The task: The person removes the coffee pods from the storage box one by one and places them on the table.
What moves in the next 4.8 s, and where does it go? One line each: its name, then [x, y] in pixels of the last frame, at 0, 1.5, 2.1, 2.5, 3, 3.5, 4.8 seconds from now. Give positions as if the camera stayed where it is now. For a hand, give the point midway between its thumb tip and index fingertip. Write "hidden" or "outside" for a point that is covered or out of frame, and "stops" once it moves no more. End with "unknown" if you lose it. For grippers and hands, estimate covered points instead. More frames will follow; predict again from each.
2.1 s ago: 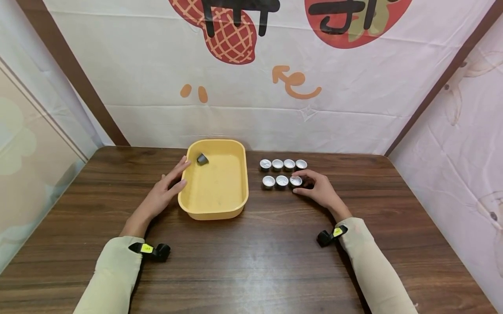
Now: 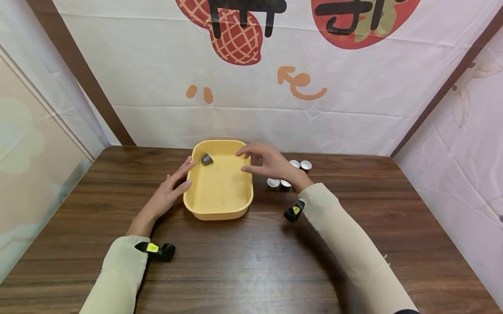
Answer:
black coffee pod with silver lid: [207, 160] [210, 162] [215, 167] [216, 173] [214, 175] [214, 175] [238, 153]
right hand: [228, 163] [199, 169] [209, 172] [203, 175] [202, 176] [202, 179] [225, 155]

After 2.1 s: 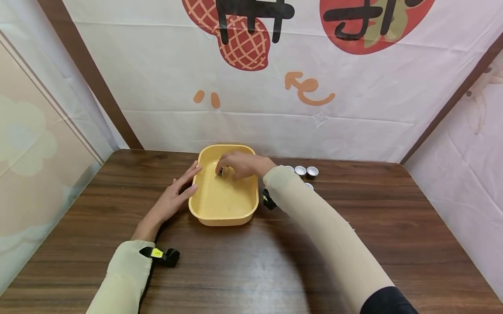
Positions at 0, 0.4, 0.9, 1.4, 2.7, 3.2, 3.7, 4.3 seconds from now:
black coffee pod with silver lid: [221, 171] [222, 177] [220, 179] [219, 179] [244, 158] [278, 153] [319, 167] [324, 186]
right hand: [215, 176] [209, 179] [208, 181] [208, 183] [231, 160] [265, 155] [305, 167] [310, 182]

